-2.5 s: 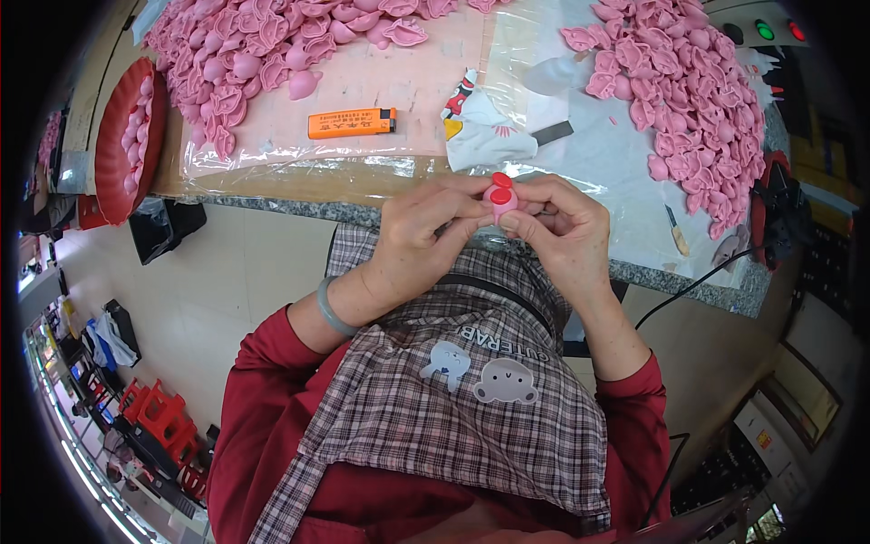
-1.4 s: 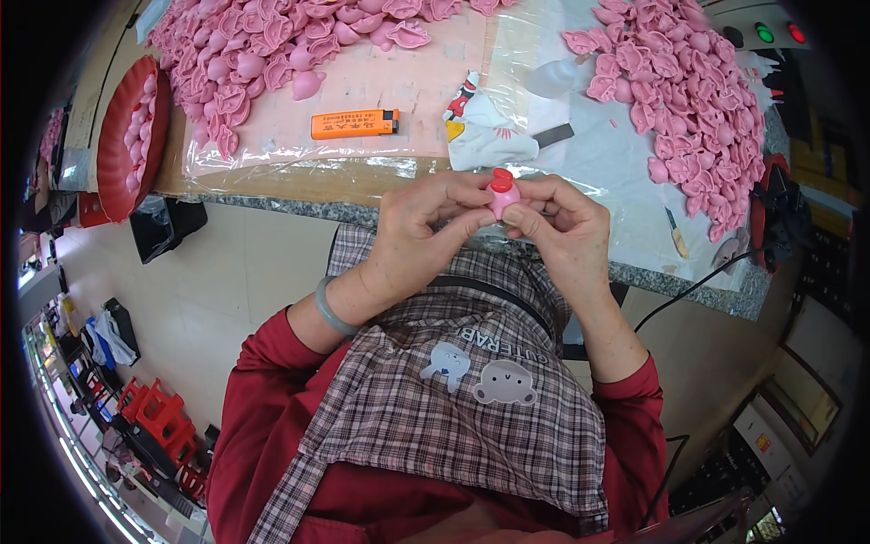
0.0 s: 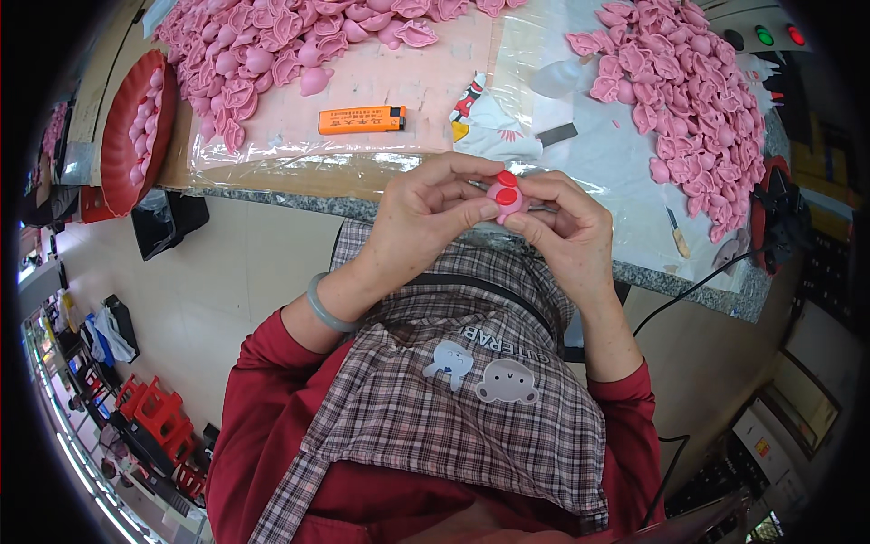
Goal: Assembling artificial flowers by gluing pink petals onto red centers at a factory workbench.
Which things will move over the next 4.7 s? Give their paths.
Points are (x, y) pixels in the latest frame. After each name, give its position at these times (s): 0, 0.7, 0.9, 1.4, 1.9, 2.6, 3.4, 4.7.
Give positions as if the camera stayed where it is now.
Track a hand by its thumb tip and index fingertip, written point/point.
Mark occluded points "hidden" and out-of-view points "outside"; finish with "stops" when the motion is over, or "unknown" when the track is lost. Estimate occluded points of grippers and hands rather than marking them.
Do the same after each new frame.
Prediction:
pink round figure with red feet: (504, 196) (502, 197) (503, 196) (502, 195) (502, 195) (500, 224) (489, 201) (491, 203)
right hand: (511, 218)/(512, 184) (516, 210)/(509, 185) (517, 210)/(509, 185) (517, 207)/(509, 183) (519, 205)/(508, 181) (507, 230)/(512, 194) (491, 221)/(503, 180) (491, 219)/(508, 175)

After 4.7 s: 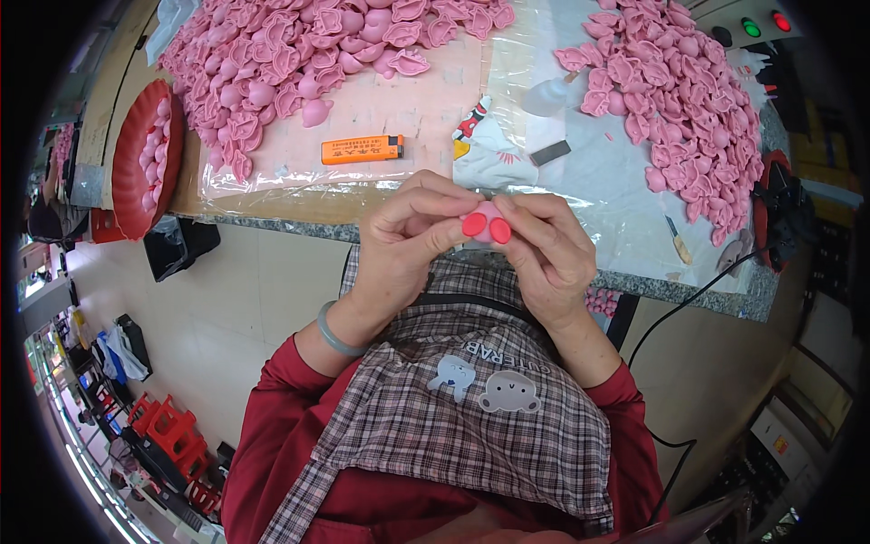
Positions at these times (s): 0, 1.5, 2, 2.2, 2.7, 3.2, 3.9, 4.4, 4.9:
pink round figure with red feet: (487, 224) (491, 226) (481, 222) (481, 224) (447, 210) (440, 210) (461, 213) (459, 203) (475, 224)
white cartoon-print cloth: (489, 151) (489, 151) (489, 151) (489, 151) (478, 148) (468, 203) (495, 197) (489, 218) (515, 228)
left hand: (466, 231)/(469, 208) (485, 247)/(491, 201) (470, 234)/(468, 206) (470, 240)/(473, 206) (449, 231)/(452, 184) (457, 228)/(448, 185) (465, 237)/(459, 186) (450, 221)/(472, 192) (450, 205)/(484, 191)
right hand: (489, 240)/(501, 197) (498, 236)/(504, 202) (494, 237)/(503, 217) (496, 236)/(503, 219) (493, 187)/(490, 153) (473, 212)/(477, 196) (480, 195)/(485, 184) (480, 212)/(487, 199) (502, 218)/(510, 196)

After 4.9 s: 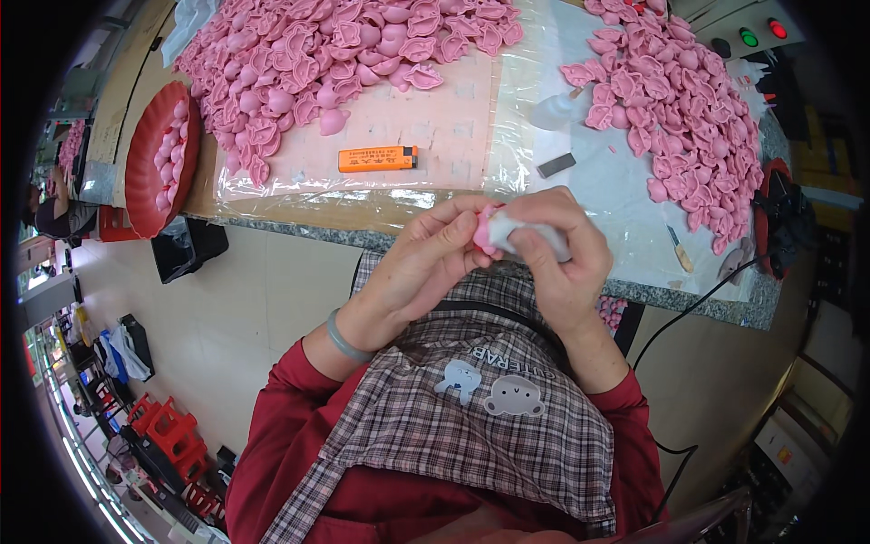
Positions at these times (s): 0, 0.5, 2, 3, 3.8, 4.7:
pink round figure with red feet: (485, 231) (491, 240) (480, 224) (479, 221) (314, 162) hidden
white cartoon-print cloth: (523, 234) (502, 179) (482, 175) stops
left hand: (462, 212)/(494, 200) (466, 217)/(504, 207) (472, 229)/(481, 201) (466, 226)/(486, 196) (327, 162)/(316, 131) (408, 97)/(421, 74)
right hand: (511, 225)/(519, 203) (506, 182)/(507, 171) (488, 234)/(498, 207) (483, 241)/(497, 220) (545, 213)/(544, 185) (492, 200)/(484, 173)

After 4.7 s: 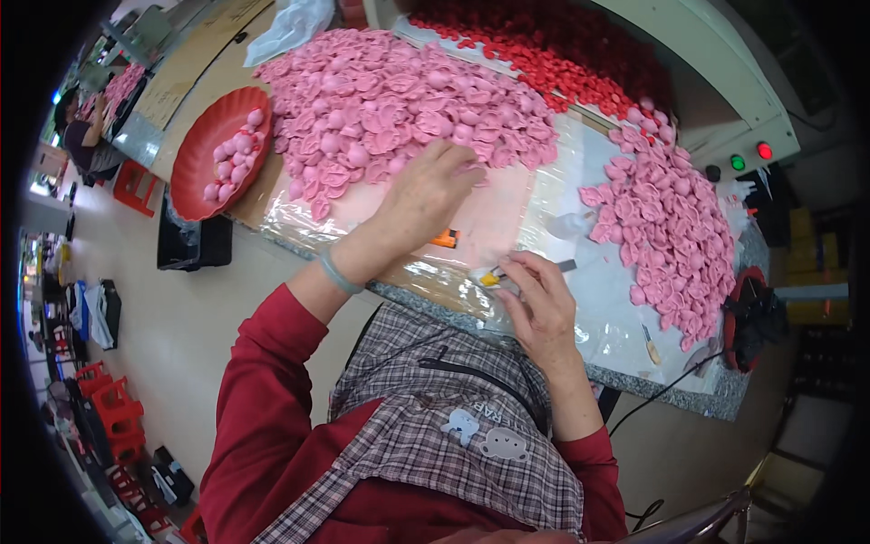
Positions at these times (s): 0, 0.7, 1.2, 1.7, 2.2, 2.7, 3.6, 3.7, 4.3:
pink petal-shaped shell: (477, 174) (501, 236) (484, 255) (469, 257) (482, 273) (508, 289) (511, 306) stops
red two-lobed plastic piece: hidden hidden hidden hidden (603, 151) (603, 240) (534, 303) (534, 305) (520, 302)
left hand: (463, 189)/(478, 174) (495, 249)/(502, 237) (489, 277)/(492, 254) (470, 266)/(489, 231) (475, 279)/(497, 253) (501, 288)/(520, 270) (502, 309)/(520, 288) stops
right hand: (508, 286)/(509, 264) (588, 279)/(590, 262) (621, 149)/(620, 134) (569, 81)/(569, 66) (614, 148)/(605, 130) (612, 245)/(603, 221) (536, 311)/(536, 291) (535, 312)/(536, 292) (525, 311)/(525, 294)

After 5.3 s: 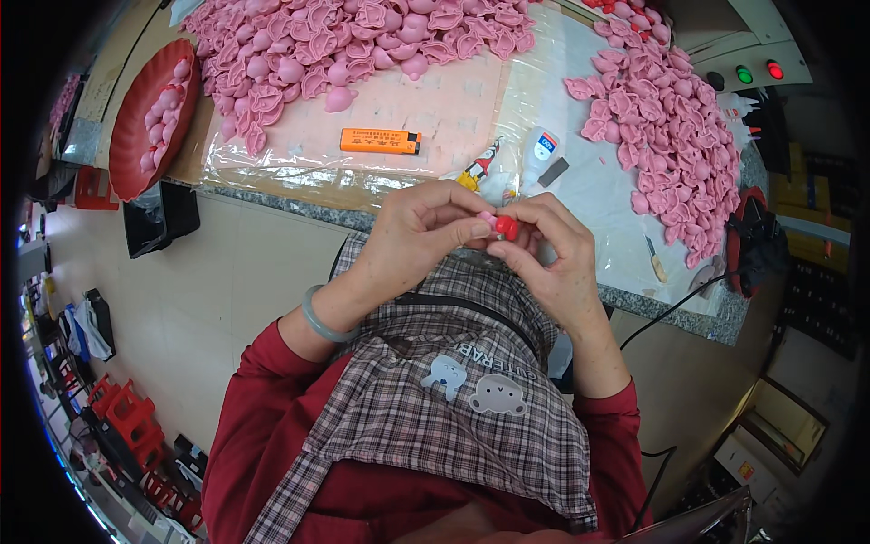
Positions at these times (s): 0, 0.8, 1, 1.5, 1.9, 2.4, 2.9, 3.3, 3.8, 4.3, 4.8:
pink petal-shaped shell: (488, 222) (485, 245) (480, 241) (484, 226) (463, 202) (460, 193) (476, 203) (481, 208) (480, 198) (474, 190) (469, 171)
red two-lobed plastic piece: (506, 227) (495, 252) (490, 251) (495, 244) (459, 222) (458, 214) (478, 224) (481, 228) (478, 219) (472, 211) (467, 158)
left hand: (481, 227)/(486, 211) (478, 243)/(485, 230) (473, 246)/(484, 229) (468, 232)/(486, 199) (438, 194)/(476, 180) (432, 184)/(469, 165) (462, 216)/(479, 178) (469, 235)/(485, 183) (464, 229)/(480, 172) (452, 202)/(480, 163) (437, 151)/(472, 157)
right hand: (500, 239)/(504, 215) (493, 245)/(502, 226) (486, 250)/(497, 228) (484, 244)/(498, 215) (543, 190)/(541, 160) (576, 161)/(539, 131) (481, 238)/(488, 199) (482, 240)/(495, 205) (512, 229)/(523, 174) (591, 182)/(592, 129) (565, 155)/(540, 131)

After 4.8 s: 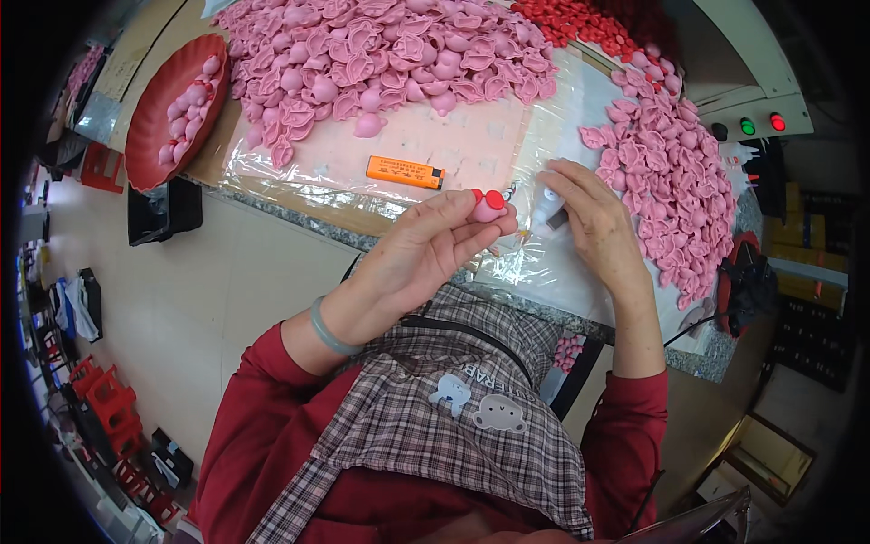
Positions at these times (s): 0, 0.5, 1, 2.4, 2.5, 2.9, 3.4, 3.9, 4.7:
pink petal-shaped shell: (488, 211) (481, 207) (503, 243) (515, 253) (514, 254) (510, 253) (499, 229) (506, 240) (517, 259)
red two-lobed plastic piece: (488, 199) (481, 192) (509, 236) (512, 274) (513, 274) (512, 271) (500, 248) (498, 257) (505, 274)
translucent glue bottle: (549, 201) (579, 195) (562, 245) (555, 298) (558, 297) (551, 298) (563, 271) (603, 263) (602, 291)
left hand: (462, 189)/(492, 197) (455, 183)/(488, 196) (495, 231)/(509, 219) (501, 286)/(518, 260) (501, 290)/(519, 257) (507, 283)/(522, 234) (487, 249)/(506, 203) (481, 237)/(514, 211) (497, 275)/(524, 237)
right hand: (575, 200)/(554, 177) (588, 203)/(579, 172) (522, 250)/(538, 211) (509, 281)/(527, 258) (510, 283)/(527, 262) (508, 277)/(524, 261) (547, 287)/(565, 234) (602, 268)/(608, 237) (618, 308)/(639, 245)

